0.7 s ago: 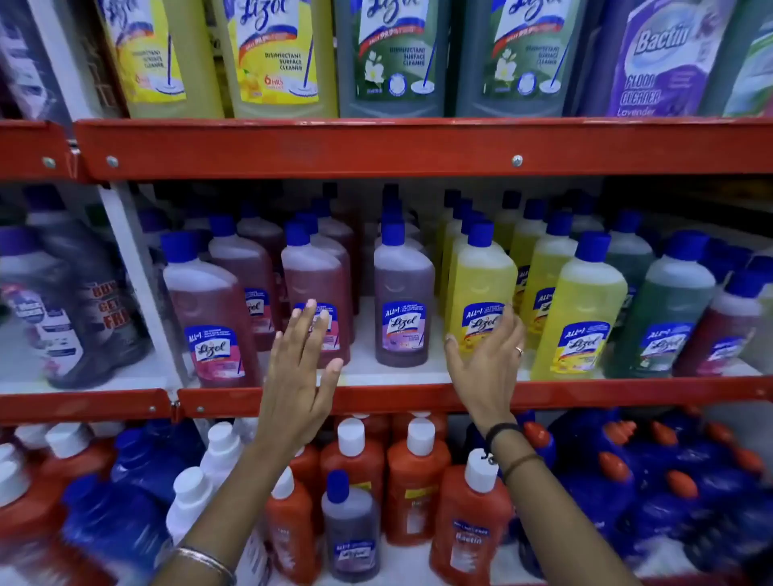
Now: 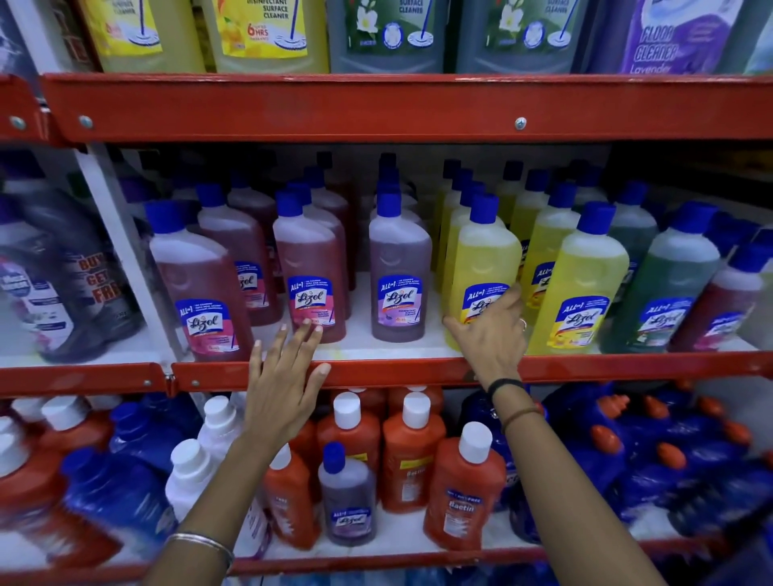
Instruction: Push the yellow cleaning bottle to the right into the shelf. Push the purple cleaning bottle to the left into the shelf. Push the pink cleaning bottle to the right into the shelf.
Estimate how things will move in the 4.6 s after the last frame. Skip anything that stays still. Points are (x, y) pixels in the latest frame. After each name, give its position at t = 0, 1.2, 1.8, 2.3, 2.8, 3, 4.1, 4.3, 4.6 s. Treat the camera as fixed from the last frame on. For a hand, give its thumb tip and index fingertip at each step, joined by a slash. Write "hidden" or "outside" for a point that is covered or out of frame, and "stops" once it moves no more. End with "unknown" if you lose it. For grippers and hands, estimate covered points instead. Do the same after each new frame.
purple Lizol bottle with blue cap: (399, 271) (395, 267) (399, 280) (395, 286) stops
pink Lizol bottle with blue cap: (310, 271) (310, 271) (310, 271) (310, 271) (311, 264) (314, 264) (303, 289) stops
left hand: (324, 361)/(316, 329) (301, 378)/(292, 339) (307, 381)/(296, 342) (281, 398)/(270, 355) (251, 403)/(245, 359) (250, 405)/(245, 359) (271, 379)/(264, 338) (248, 348)/(274, 321) (240, 345)/(275, 319)
right hand: (444, 315)/(517, 286) (351, 301)/(427, 281) (362, 319)/(431, 300) (356, 332)/(426, 314) (276, 307)/(348, 282) (277, 299)/(352, 280) (309, 332)/(335, 316) (335, 329)/(322, 334) (340, 328)/(328, 334)

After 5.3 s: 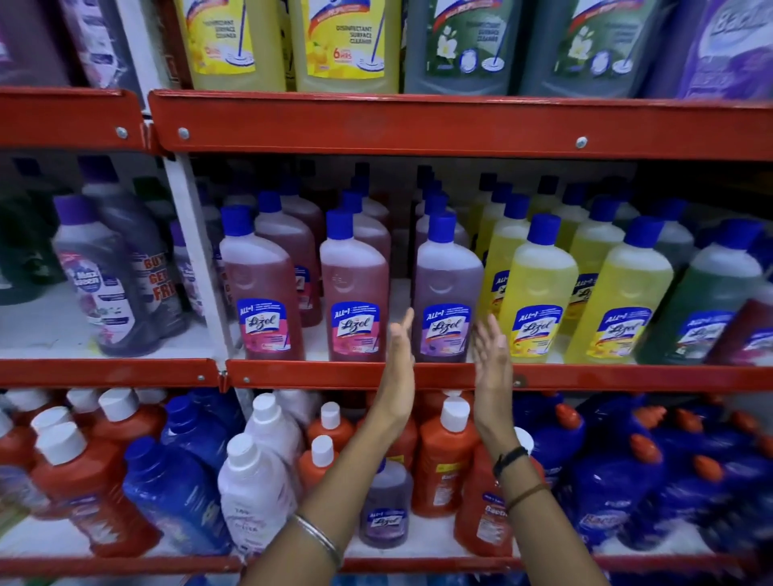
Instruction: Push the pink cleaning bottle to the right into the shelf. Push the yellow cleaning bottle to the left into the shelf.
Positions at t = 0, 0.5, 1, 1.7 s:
left hand: (407, 324)/(414, 307) (391, 316)/(414, 300) (495, 327)/(505, 309) (494, 311)/(503, 300)
right hand: (499, 334)/(487, 309) (499, 333)/(472, 316) (587, 333)/(572, 308) (602, 329)/(561, 311)

